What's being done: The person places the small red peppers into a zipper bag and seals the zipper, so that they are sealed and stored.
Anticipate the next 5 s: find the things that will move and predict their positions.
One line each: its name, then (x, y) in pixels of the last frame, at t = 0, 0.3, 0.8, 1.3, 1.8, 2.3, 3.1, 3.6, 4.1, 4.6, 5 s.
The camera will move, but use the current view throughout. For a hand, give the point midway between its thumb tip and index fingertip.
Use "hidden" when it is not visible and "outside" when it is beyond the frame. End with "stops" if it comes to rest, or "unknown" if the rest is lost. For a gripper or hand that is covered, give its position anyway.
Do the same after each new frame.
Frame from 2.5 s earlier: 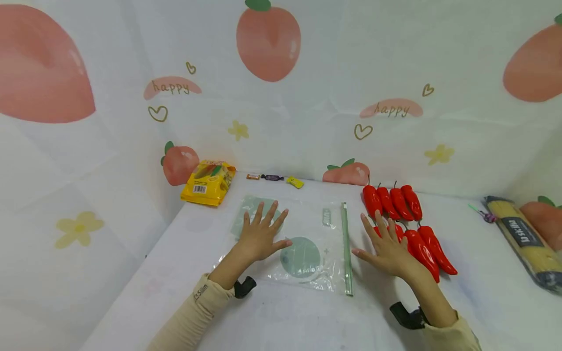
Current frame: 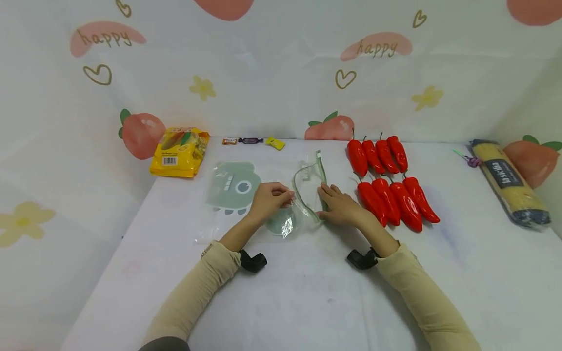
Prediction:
small red pepper: (371, 203) (371, 203) (371, 204) (366, 206) (359, 185) (315, 206) (297, 211) stops
small red pepper: (387, 201) (387, 201) (387, 201) (387, 201) (387, 201) (387, 201) (387, 201) (377, 207) (373, 199) (337, 172) (310, 190)
right hand: (316, 202) (318, 201) (350, 180) (351, 189) (369, 163) (335, 191) (368, 176) (365, 188) (370, 172) (356, 158) (321, 178)

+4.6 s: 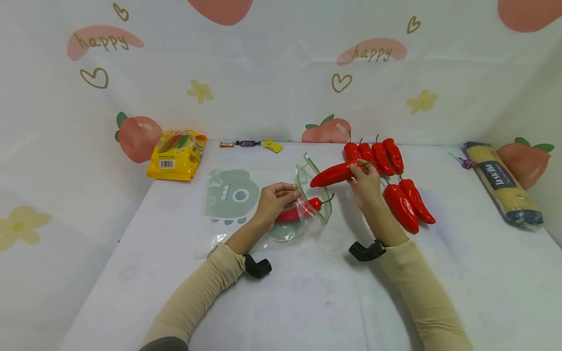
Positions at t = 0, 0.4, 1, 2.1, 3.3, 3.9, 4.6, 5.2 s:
small red pepper: (335, 175) (308, 192) (303, 197) stops
small red pepper: (400, 208) (400, 208) (400, 208) (399, 208) (329, 176) (305, 181) (296, 183) (296, 183)
right hand: (353, 161) (319, 180) (323, 186) (393, 183) (347, 161) (321, 173) (352, 170) (422, 180)

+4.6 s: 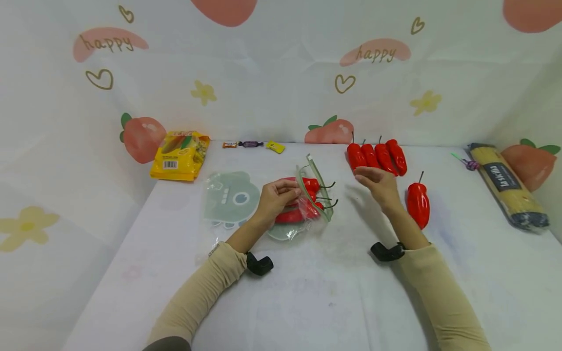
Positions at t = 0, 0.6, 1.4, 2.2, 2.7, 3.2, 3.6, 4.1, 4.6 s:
small red pepper: (418, 205) (418, 206) (363, 180) (309, 169) (309, 171) (276, 182) (251, 187) stops
small red pepper: (356, 158) (356, 158) (356, 158) (356, 158) (356, 158) (356, 158) (353, 161) (349, 161) (346, 163)
right hand: (355, 171) (426, 182) (377, 161) (329, 163) (327, 162) (302, 175) (349, 146) (351, 147) (344, 152)

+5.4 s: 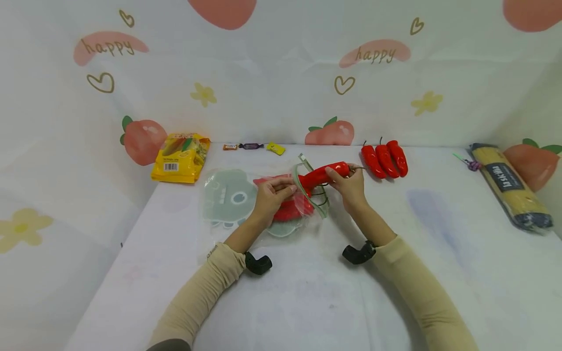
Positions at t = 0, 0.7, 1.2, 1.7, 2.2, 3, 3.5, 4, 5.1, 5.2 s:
small red pepper: (321, 175) (297, 186) (298, 183) (298, 183) (298, 183) (298, 183) hidden hidden hidden hidden
small red pepper: (373, 162) (373, 162) (373, 162) (370, 160) (362, 160) (352, 163) (319, 176) (301, 185) stops
right hand: (335, 165) (309, 186) (363, 151) (374, 145) (363, 151) (361, 150) (333, 167) (311, 176) (389, 140) (392, 141)

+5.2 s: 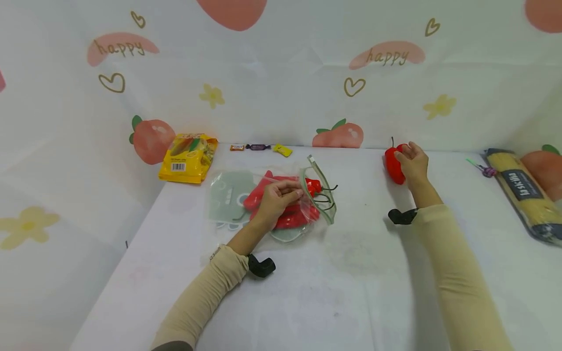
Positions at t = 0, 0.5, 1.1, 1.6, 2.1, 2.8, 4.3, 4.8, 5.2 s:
small red pepper: (394, 166) (392, 165) (384, 165) (355, 165) (315, 178) (294, 175) (280, 173) stops
small red pepper: (404, 150) (404, 150) (404, 150) (404, 150) (404, 150) (404, 150) (406, 160) (394, 159) (376, 159)
right hand: (403, 144) (397, 153) (387, 156) (366, 153) (332, 169) (321, 170) (413, 156) (397, 157) (379, 150)

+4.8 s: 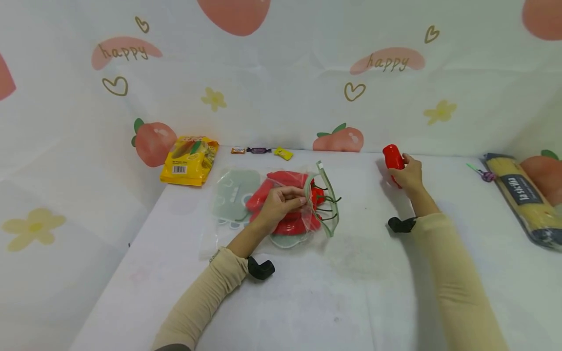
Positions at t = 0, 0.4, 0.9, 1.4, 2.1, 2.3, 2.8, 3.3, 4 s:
clear zipper bag with green print: (270, 209) (270, 209) (270, 209) (269, 210) (269, 210) (270, 210) (273, 212) (302, 198) (335, 158)
small red pepper: (394, 164) (376, 164) (340, 183) (314, 195) (308, 195) (308, 195) (308, 195) (308, 195) hidden
left hand: (303, 198) (303, 198) (302, 193) (300, 189) (299, 189) (305, 195) (321, 219) (301, 143) (282, 89)
right hand: (397, 161) (379, 154) (357, 164) (325, 189) (339, 190) (334, 193) (323, 194) (331, 162) (351, 89)

